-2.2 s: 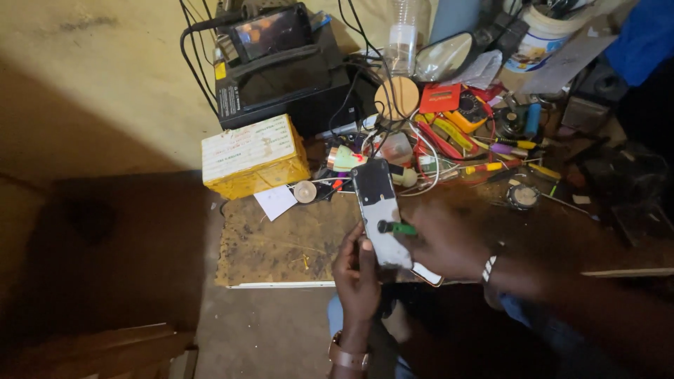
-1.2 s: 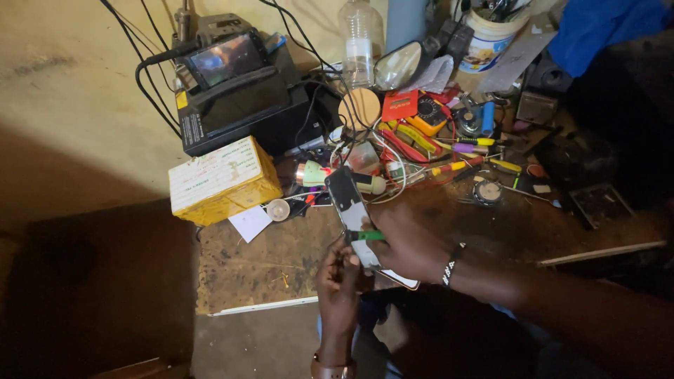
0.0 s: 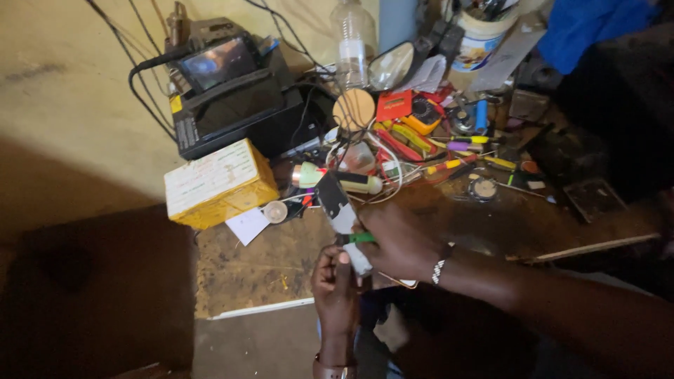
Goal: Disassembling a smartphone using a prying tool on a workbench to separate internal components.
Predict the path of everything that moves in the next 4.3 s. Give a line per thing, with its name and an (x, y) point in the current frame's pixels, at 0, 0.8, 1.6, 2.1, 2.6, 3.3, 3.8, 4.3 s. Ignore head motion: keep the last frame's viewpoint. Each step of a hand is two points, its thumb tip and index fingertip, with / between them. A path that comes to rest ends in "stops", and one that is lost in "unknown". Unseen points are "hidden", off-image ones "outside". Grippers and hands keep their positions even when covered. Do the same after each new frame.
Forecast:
black and silver smartphone frame: (343, 222) (342, 223) (337, 256) (364, 275) (359, 276) (357, 274) (366, 271) (357, 273)
green-handled screwdriver: (361, 238) (359, 251) (381, 253) (362, 292) (364, 290) (369, 263) (371, 272) (361, 295)
left hand: (344, 253)/(348, 261) (337, 256)/(350, 254) (302, 261)/(346, 230) (332, 286)/(340, 249) (354, 338)/(310, 265) (333, 308)/(321, 252) (303, 268)/(347, 234) (350, 337)/(297, 263)
right hand: (364, 240)/(367, 240) (355, 244)/(369, 248) (365, 267)/(371, 271) (328, 299)/(322, 293) (333, 297)/(336, 291) (343, 281)/(335, 275) (340, 276)/(333, 268) (335, 304)/(331, 303)

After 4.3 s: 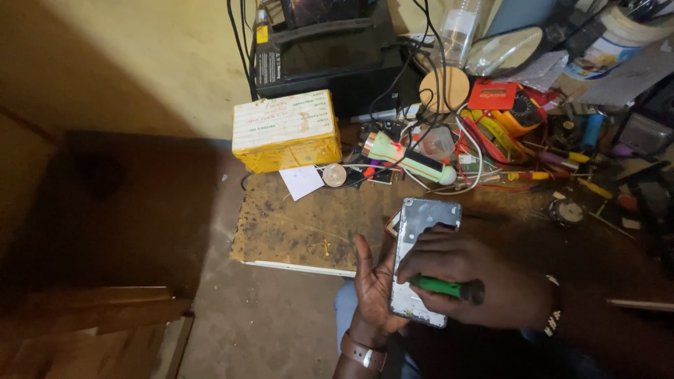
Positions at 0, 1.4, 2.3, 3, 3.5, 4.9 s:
green-handled screwdriver: (439, 286) (433, 285) (430, 260) (430, 265) (426, 254) (429, 259)
left hand: (406, 325)/(357, 233) (354, 237)/(404, 211) (355, 235)/(399, 211) (367, 240)/(397, 215) (358, 237)/(414, 217) (367, 237)/(411, 216)
right hand: (407, 288)/(402, 285) (403, 291)/(401, 288) (401, 266)/(402, 266) (404, 283)/(398, 279) (405, 271)/(398, 266) (401, 276)/(399, 272)

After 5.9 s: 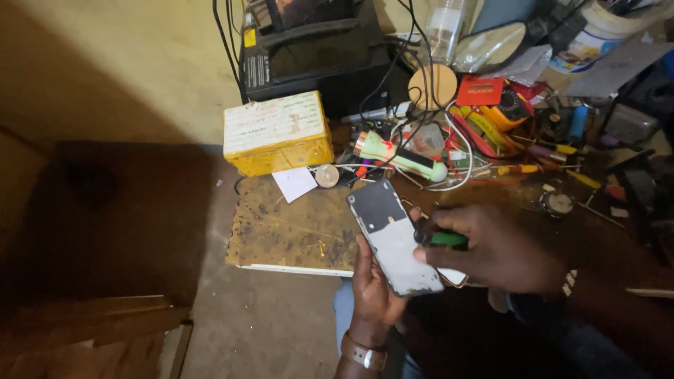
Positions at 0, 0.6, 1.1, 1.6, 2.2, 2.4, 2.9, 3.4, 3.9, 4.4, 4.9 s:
black and silver smartphone frame: (394, 238) (424, 217) (414, 244) (418, 242) (392, 261) (403, 271) (414, 290) (414, 292) (417, 289) stops
green-handled screwdriver: (447, 239) (452, 226) (431, 257) (442, 248) (459, 237) (499, 196) (437, 287) (440, 286) (439, 262) stops
left hand: (360, 236)/(404, 208) (405, 242)/(404, 242) (387, 239)/(386, 272) (380, 238)/(392, 256) (354, 239)/(373, 195) (359, 237)/(393, 197) (379, 238)/(420, 208) (380, 239)/(421, 209) (380, 238)/(428, 217) (378, 237)/(422, 211) (379, 235)/(446, 253)
right hand: (417, 255)/(423, 254) (433, 233)/(456, 249) (425, 265)/(444, 269) (425, 257)/(425, 260) (447, 249)/(433, 234) (471, 207)/(450, 221) (411, 296)/(397, 284) (413, 300)/(396, 288) (413, 280)/(395, 268) (409, 275)/(392, 265) (419, 271)/(394, 264)

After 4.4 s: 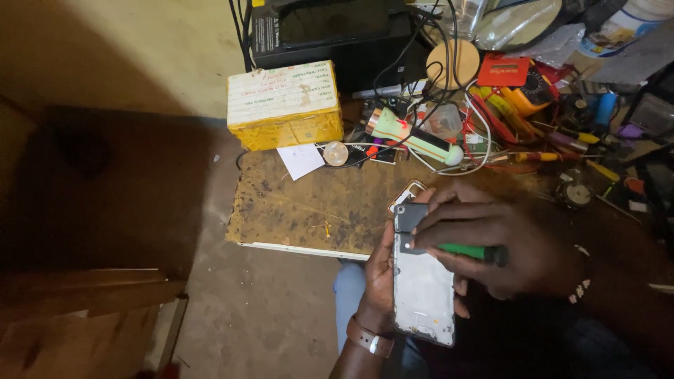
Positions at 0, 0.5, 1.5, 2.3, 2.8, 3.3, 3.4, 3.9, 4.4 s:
black and silver smartphone frame: (424, 274) (423, 272) (421, 272) (420, 272) (422, 272) (412, 246) (418, 238) (425, 240) (429, 233)
green-handled screwdriver: (461, 251) (466, 252) (460, 254) (459, 262) (475, 249) (458, 256) (463, 254) stops
left hand: (389, 221)/(437, 196) (388, 218)/(459, 240) (387, 219)/(424, 187) (388, 222)/(424, 187) (385, 223)/(421, 187) (360, 221)/(375, 179) (359, 219)/(373, 190) (390, 219)/(397, 232) (400, 225)/(404, 214)
right hand: (428, 262)/(410, 251) (439, 259)/(412, 250) (431, 264)/(410, 257) (427, 265)/(408, 256) (441, 252)/(422, 247) (421, 258)/(429, 269) (426, 254)/(446, 264) (433, 258)/(435, 256) (438, 254)/(433, 243)

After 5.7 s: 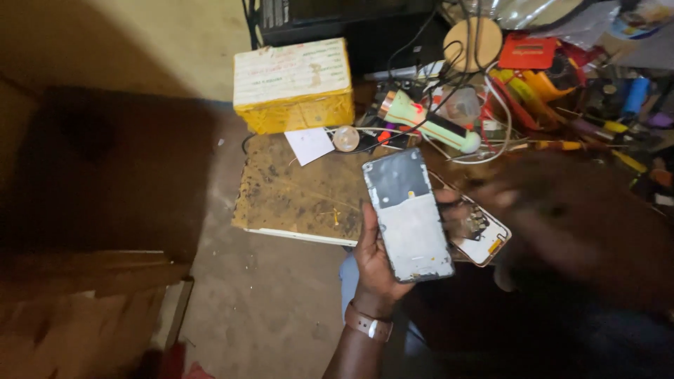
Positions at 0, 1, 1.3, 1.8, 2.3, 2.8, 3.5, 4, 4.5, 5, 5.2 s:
black and silver smartphone frame: (408, 216) (383, 197) (398, 199) (424, 209) (438, 216) (439, 217) (441, 221) (432, 213) (402, 201) (391, 198) (391, 200)
green-handled screwdriver: hidden (605, 88) (573, 125) (471, 245) (462, 256) (462, 250) (462, 254) (480, 234) (527, 221) (477, 271) (481, 269)
left hand: (366, 206)/(437, 192) (351, 200)/(395, 170) (363, 202)/(421, 180) (393, 208)/(442, 192) (401, 213)/(442, 198) (403, 215)/(438, 198) (429, 257)/(413, 213) (392, 210)/(443, 199) (367, 208)/(428, 195) (355, 207)/(427, 183) (353, 209)/(425, 191)
right hand: (503, 214)/(472, 196) (569, 102)/(528, 112) (526, 165)/(483, 185) (434, 254)/(430, 243) (426, 254)/(431, 256) (430, 263)/(423, 257) (437, 268)/(420, 270) (448, 248)/(432, 241) (488, 245)/(470, 243) (442, 282)/(427, 273) (452, 283)/(435, 272)

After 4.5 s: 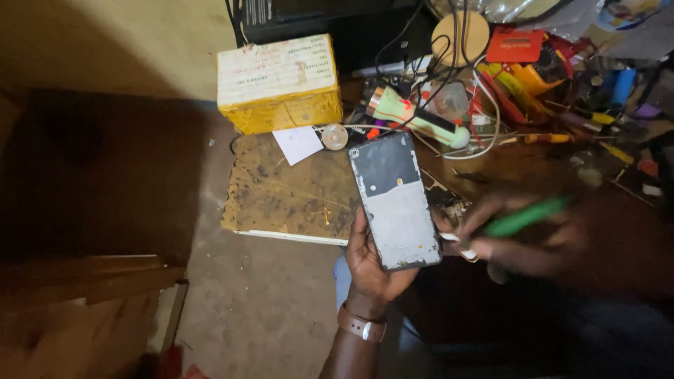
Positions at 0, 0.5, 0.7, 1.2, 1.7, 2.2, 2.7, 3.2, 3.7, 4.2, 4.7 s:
black and silver smartphone frame: (394, 201) (382, 199) (382, 201) (384, 202) (386, 201) (388, 203) (388, 203) (363, 194) (348, 192) (336, 205) (347, 240)
green-handled screwdriver: (520, 219) (470, 273) (474, 270) (476, 273) (475, 271) (474, 278) (469, 285) (483, 216) (492, 207) (461, 205) (504, 169)
left hand: (359, 209)/(420, 194) (346, 209)/(418, 182) (344, 211)/(416, 191) (346, 211)/(420, 195) (349, 209)/(417, 197) (354, 209)/(407, 191) (355, 208)/(412, 191) (336, 210)/(391, 177) (369, 204)/(385, 176) (396, 209)/(367, 177) (408, 238)/(376, 193)
right hand: (481, 245)/(463, 242) (435, 284)/(420, 276) (445, 286)/(428, 275) (445, 290)/(433, 280) (442, 293)/(433, 284) (437, 290)/(430, 285) (429, 292)/(420, 287) (436, 240)/(432, 231) (442, 208)/(432, 199) (421, 218)/(421, 212) (468, 184)/(457, 205)

